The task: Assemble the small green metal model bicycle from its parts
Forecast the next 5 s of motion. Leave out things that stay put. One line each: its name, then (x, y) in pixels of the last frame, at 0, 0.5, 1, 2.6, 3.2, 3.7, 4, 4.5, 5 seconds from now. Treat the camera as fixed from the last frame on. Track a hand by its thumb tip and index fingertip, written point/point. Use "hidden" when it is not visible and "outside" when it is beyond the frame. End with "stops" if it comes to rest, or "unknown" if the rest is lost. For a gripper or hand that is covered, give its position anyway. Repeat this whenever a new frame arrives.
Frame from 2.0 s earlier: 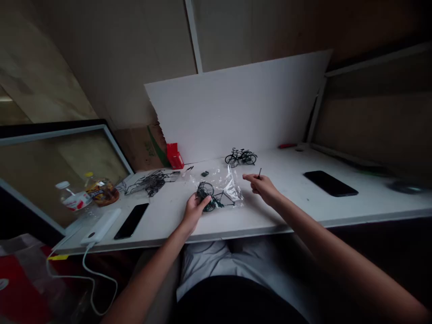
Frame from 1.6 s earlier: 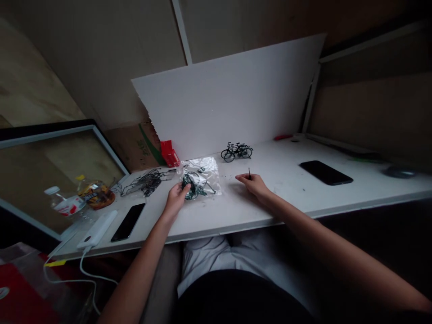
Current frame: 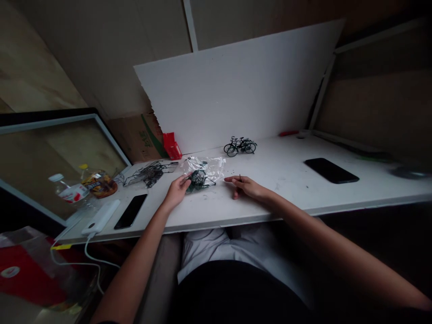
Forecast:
clear plastic bag: (204, 173) (208, 171) (212, 159) (208, 146) (174, 140) (148, 172) stops
green model bicycle frame: (205, 180) (203, 179) (209, 173) (213, 176) stops
model bicycle wheel: hidden hidden (216, 172) (217, 182) stops
left hand: (193, 179)/(192, 173) (191, 174)/(189, 171) (199, 159)/(197, 158) (198, 137)/(199, 137) (159, 137)/(158, 137) (142, 169)/(139, 170) (177, 172)/(179, 172) (186, 172)/(188, 165) (193, 175)/(197, 174)

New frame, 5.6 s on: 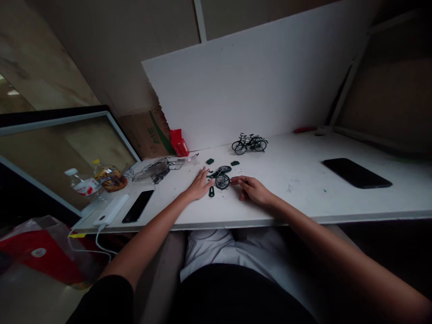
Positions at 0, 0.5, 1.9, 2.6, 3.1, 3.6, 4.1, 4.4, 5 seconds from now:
small green model pannier: (210, 161) (210, 161) (210, 161) (211, 161) (212, 161) (214, 159) (249, 160) (261, 161) (263, 161)
green model bicycle frame: (220, 176) (232, 178) (235, 184) stops
model bicycle wheel: (222, 182) (230, 183) (232, 188) stops
model bicycle wheel: (225, 169) (234, 168) hidden hidden hidden hidden hidden hidden hidden
left hand: (213, 180)/(209, 170) (230, 172)/(227, 165) (240, 174)/(239, 168) (211, 167)/(212, 163) (214, 165)/(215, 161) (214, 163)/(215, 154) (250, 164)/(253, 152) (258, 168)/(262, 152) (248, 148)/(245, 145)
right hand: (237, 180)/(231, 182) (239, 177)/(233, 180) (256, 166)/(249, 167) (255, 167)/(250, 167) (255, 168)/(250, 168) (270, 171)/(270, 171) (259, 162)/(257, 160) (265, 160)/(264, 162) (267, 160)/(266, 162)

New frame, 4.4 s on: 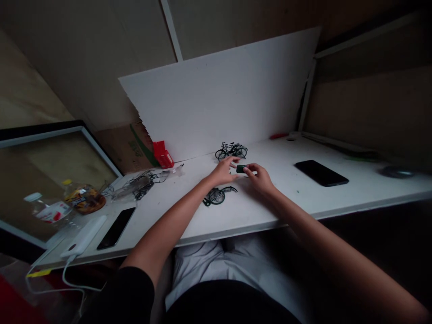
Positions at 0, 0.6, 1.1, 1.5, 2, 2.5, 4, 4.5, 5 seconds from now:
assembled green model bicycle: (232, 151) (235, 150) (241, 153) (246, 157) (249, 161) (247, 164) (234, 153) stops
small green model pannier: (241, 168) (244, 167) (254, 156) (249, 158) (252, 161) (252, 164) (236, 154) stops
left hand: (239, 175)/(241, 160) (230, 155)/(227, 153) (236, 155)/(235, 154) (239, 157)/(238, 157) (245, 164)/(242, 157) (244, 166)/(240, 159) (229, 152)/(227, 149) stops
right hand: (244, 166)/(244, 169) (246, 167)/(245, 169) (257, 155)/(256, 155) (252, 156)/(250, 156) (255, 156)/(254, 155) (252, 161)/(247, 159) (271, 159)/(270, 150) (268, 162)/(267, 155) (270, 163)/(267, 158)

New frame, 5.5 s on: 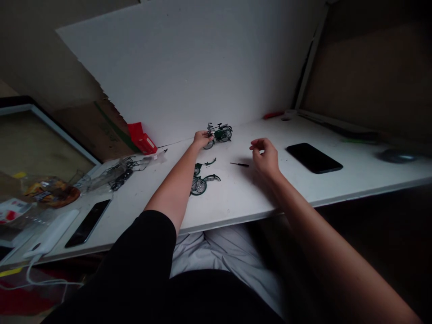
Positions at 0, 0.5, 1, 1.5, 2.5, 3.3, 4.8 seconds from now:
model bicycle wheel: (198, 186) (198, 186) (198, 186) (198, 182) (199, 187) (199, 187) (218, 172)
left hand: (214, 138)/(212, 135) (195, 152)/(195, 146) (163, 197)/(170, 194) (165, 197)/(170, 195) (170, 177)/(174, 177) (163, 175)/(167, 176) (167, 175)/(170, 175)
right hand: (256, 149)/(252, 145) (239, 153)/(236, 150) (197, 177)/(190, 170) (206, 169)/(202, 169) (212, 170)/(207, 172) (204, 178)/(200, 174) (221, 164)/(214, 159)

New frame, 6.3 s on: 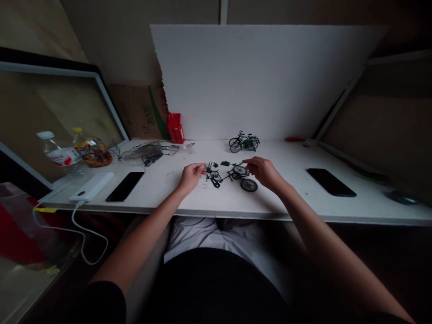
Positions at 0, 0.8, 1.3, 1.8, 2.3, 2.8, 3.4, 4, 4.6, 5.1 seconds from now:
left hand: (206, 165)/(206, 165) (221, 173)/(223, 173) (223, 177)/(225, 171) (225, 180)/(227, 173) (224, 179)/(227, 175) (224, 178)/(225, 174) (224, 179)/(227, 176) (222, 177)/(225, 176) (222, 175)/(224, 176) (220, 178)/(221, 172)
right hand: (247, 166)/(241, 165) (231, 169)/(231, 171) (231, 170)/(231, 171) (231, 173)/(231, 174) (231, 175)/(231, 175) (230, 173)/(230, 174) (230, 174)/(227, 176) (228, 174)/(226, 175) (227, 173)/(227, 177) (230, 171)/(230, 173)

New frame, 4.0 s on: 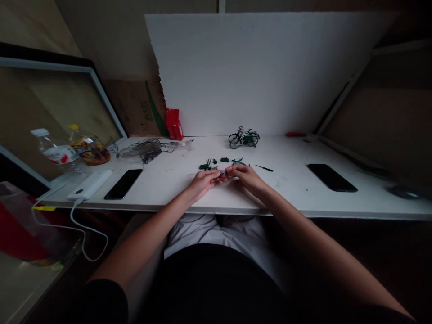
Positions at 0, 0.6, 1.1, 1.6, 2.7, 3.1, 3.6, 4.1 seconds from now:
right hand: (228, 170)/(225, 171) (226, 169)/(227, 173) (229, 167)/(229, 169) (222, 172)/(224, 175) (220, 178)/(222, 179) (220, 179)/(222, 180) (220, 181)/(221, 181) (225, 170)/(224, 166)

